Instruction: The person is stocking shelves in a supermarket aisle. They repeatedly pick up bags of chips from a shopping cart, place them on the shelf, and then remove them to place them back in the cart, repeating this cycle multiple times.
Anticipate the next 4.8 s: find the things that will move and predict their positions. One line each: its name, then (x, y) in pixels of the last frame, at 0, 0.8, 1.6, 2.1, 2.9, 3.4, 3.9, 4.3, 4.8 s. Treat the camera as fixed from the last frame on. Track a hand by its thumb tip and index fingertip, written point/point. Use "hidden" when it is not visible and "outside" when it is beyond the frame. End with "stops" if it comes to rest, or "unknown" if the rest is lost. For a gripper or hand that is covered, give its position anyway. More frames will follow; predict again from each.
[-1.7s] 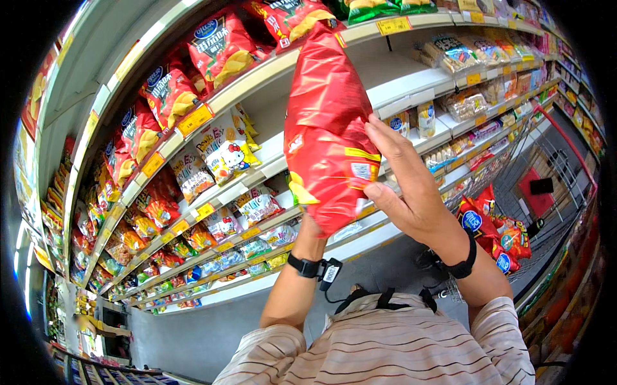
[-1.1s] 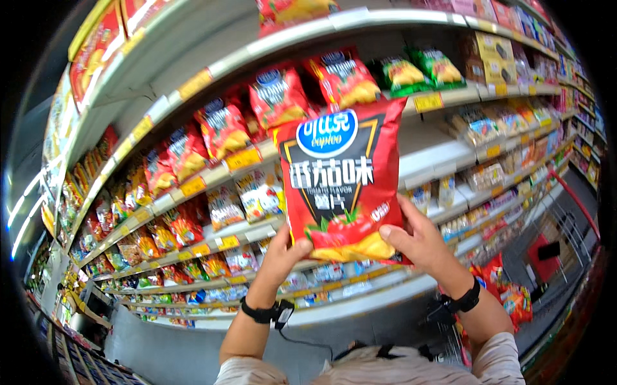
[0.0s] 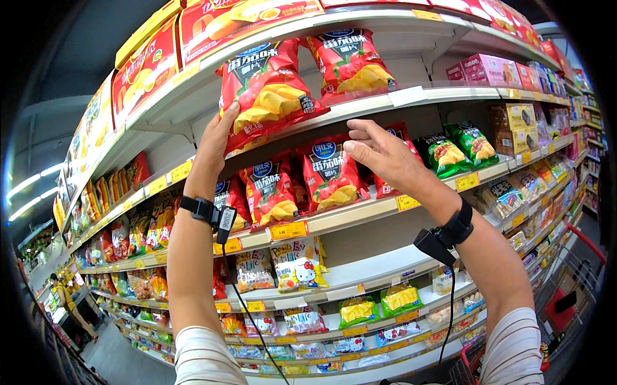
red Copico tomato chip bag: (265, 89) (268, 80) (274, 82) (278, 81) (334, 96) hidden hidden hidden hidden
red Copico tomato chip bag: (502, 354) (502, 354) (502, 354) (502, 354) (502, 354) (502, 354) (494, 360) (496, 360) (510, 337)
left hand: (235, 104)/(245, 106) (244, 88)/(251, 95) (260, 96)/(261, 103) (265, 97)/(261, 104) (347, 189)/(340, 166) (449, 337)/(450, 333) (427, 355)/(427, 351) (419, 358)/(419, 356) (434, 356)/(431, 347)
right hand: (349, 146)/(350, 125) (346, 141)/(350, 125) (348, 158)/(351, 142) (364, 168)/(368, 151) (464, 223)/(459, 209) (503, 370)/(500, 371) (513, 359)/(514, 361) (514, 358)/(515, 362) (537, 330)/(535, 336)

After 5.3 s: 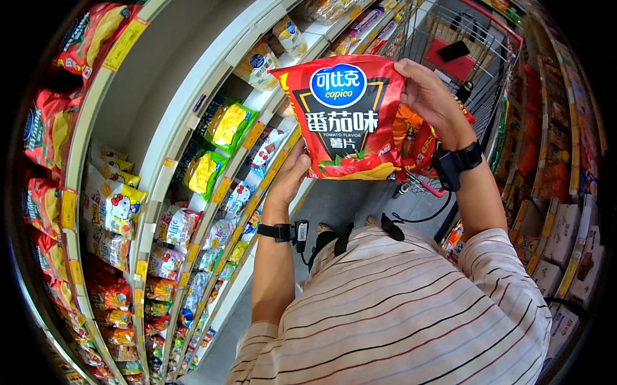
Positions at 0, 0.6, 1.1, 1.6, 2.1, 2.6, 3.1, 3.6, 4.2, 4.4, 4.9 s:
red Copico tomato chip bag: (342, 118) (320, 139) (313, 144) (283, 150) (156, 235) (152, 261) (129, 299) (79, 351) hidden hidden hidden
left hand: (304, 155)/(312, 136) (294, 167)/(294, 152) (287, 167)/(287, 161) (282, 187)/(257, 169) unknown
right hand: (401, 64)/(393, 66) (366, 82)/(351, 87) (346, 137)/(337, 128) (321, 147)/(315, 128) (254, 311)/(188, 289) (247, 331)/(204, 329) (232, 334)/(195, 342) (159, 366)/(131, 373) unknown

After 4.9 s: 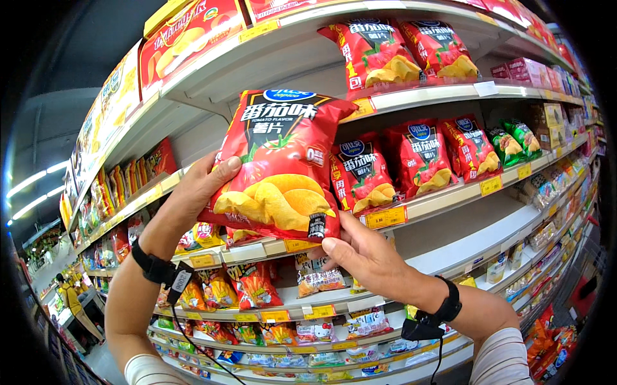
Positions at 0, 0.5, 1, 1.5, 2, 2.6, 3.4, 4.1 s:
red Copico tomato chip bag: (278, 162) (287, 85) (282, 71) (286, 72) (288, 72) (292, 72) (295, 79) (295, 79)
left hand: (237, 159)/(242, 161) (254, 84)/(262, 98) (252, 73)/(260, 84) (261, 72)/(266, 81) (263, 80)/(261, 86) (282, 88)/(264, 92) (441, 327)/(444, 316) (506, 349)/(505, 346)
right hand: (327, 241)/(314, 216) (348, 111)/(345, 99) (363, 108)/(357, 82) (382, 126)/(377, 102) (385, 135)/(380, 112) (387, 148)/(382, 125) (440, 324)/(439, 313) (522, 340)/(519, 338)

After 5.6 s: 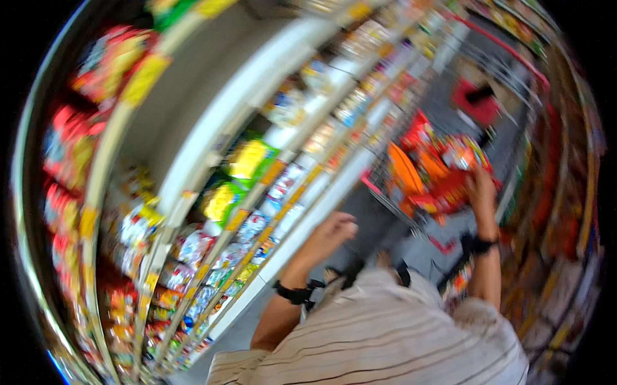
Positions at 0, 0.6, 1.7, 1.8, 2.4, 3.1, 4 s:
red Copico tomato chip bag: (451, 193) (367, 185) (175, 302) (173, 304) (160, 283) (153, 297) (68, 343)
left hand: (353, 227)/(353, 220) (376, 227)/(330, 174) (213, 306)/(190, 287) (209, 307)/(188, 289) (175, 314)/(174, 295) (157, 317)/(158, 295) (91, 350)/(76, 332)
right hand: (468, 176)/(472, 171) (382, 153)/(385, 148) (146, 320)/(143, 314) (144, 323)/(141, 318) (133, 317)/(116, 300) (181, 314)/(179, 278) (102, 358)/(73, 311)

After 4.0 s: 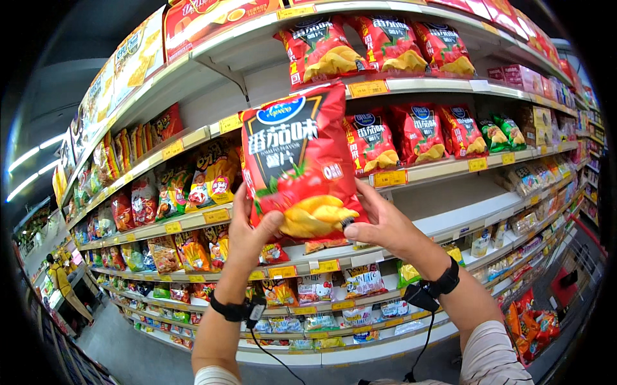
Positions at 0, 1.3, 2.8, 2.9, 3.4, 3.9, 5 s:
red Copico tomato chip bag: (301, 164) (245, 73) (247, 65) (248, 65) (252, 70) stops
left hand: (279, 212)/(247, 184) (225, 87)/(218, 86) (231, 87)/(218, 72) (231, 89)/(220, 74) (229, 91)/(222, 76) (228, 95)/(226, 90) (235, 95)/(232, 88)
right hand: (343, 230)/(342, 179) (274, 92)/(285, 76) (280, 81)/(280, 76) (281, 82)/(283, 77) (284, 82)/(286, 78) (285, 84)/(288, 82) (292, 91)/(300, 87)

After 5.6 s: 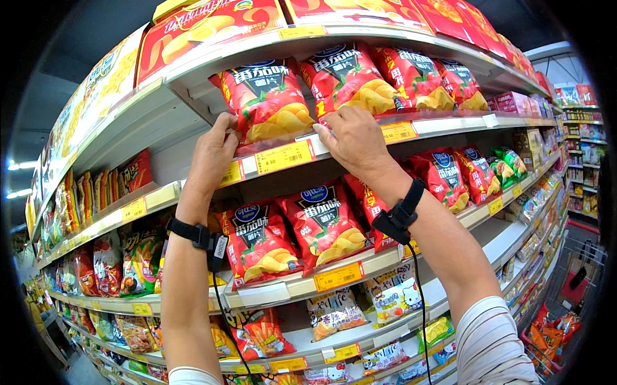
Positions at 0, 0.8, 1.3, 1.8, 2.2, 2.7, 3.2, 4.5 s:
red Copico tomato chip bag: (265, 101) (276, 99) stops
red Copico tomato chip bag: (461, 85) (461, 85) (461, 85) (461, 85) (461, 85) (457, 99) (452, 100) (513, 131)
left hand: (236, 132)/(234, 124) (248, 129)/(238, 116) (330, 194)/(327, 161) (439, 302)/(441, 281) (446, 293)/(446, 276) (466, 283)/(464, 268) (473, 285)/(469, 277) (516, 208)/(496, 200)
right hand: (317, 128)/(331, 124) (343, 133)/(349, 118) (423, 157)/(426, 144) (504, 157)/(503, 156) (513, 111)/(513, 111) (480, 107)/(481, 105) (475, 104)/(476, 103) (544, 139)/(543, 139)

